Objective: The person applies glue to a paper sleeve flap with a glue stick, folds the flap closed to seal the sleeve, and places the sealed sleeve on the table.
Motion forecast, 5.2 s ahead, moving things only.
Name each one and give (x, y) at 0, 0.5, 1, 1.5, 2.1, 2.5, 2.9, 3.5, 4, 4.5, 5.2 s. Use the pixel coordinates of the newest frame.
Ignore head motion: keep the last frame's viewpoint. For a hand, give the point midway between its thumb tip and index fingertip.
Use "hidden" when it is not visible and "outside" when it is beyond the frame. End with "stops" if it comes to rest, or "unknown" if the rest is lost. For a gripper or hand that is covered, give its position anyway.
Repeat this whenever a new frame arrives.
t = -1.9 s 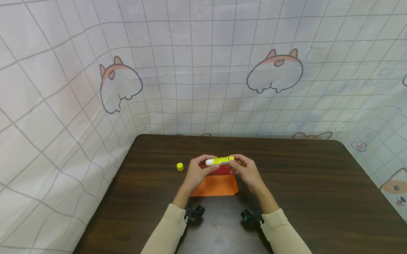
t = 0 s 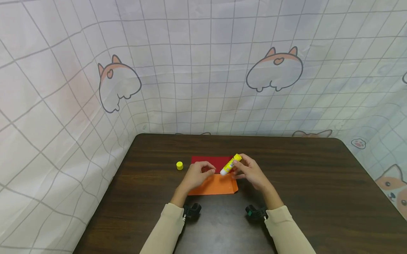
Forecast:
yellow glue stick: (231, 164) (234, 166) (236, 167) (234, 169) (235, 170) (235, 171) (234, 174) (233, 179) (233, 181) (233, 182) (233, 176)
left hand: (215, 169) (217, 179) (219, 182) stops
right hand: (231, 160) (234, 160) (235, 162) (233, 165) (232, 169) (232, 170) (232, 171) (231, 175) (230, 177) (229, 177) (231, 173)

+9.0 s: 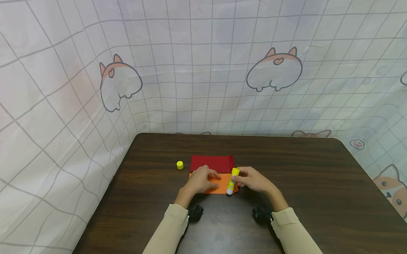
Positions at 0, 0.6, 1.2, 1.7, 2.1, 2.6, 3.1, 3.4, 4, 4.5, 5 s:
yellow glue stick: (233, 181) (233, 177) (234, 172) (234, 170) (234, 169) (234, 170) (234, 171) (234, 172) (234, 177) (234, 180) (234, 180)
right hand: (230, 177) (231, 174) (231, 171) (232, 167) (232, 167) (231, 168) (232, 170) (231, 171) (231, 174) stops

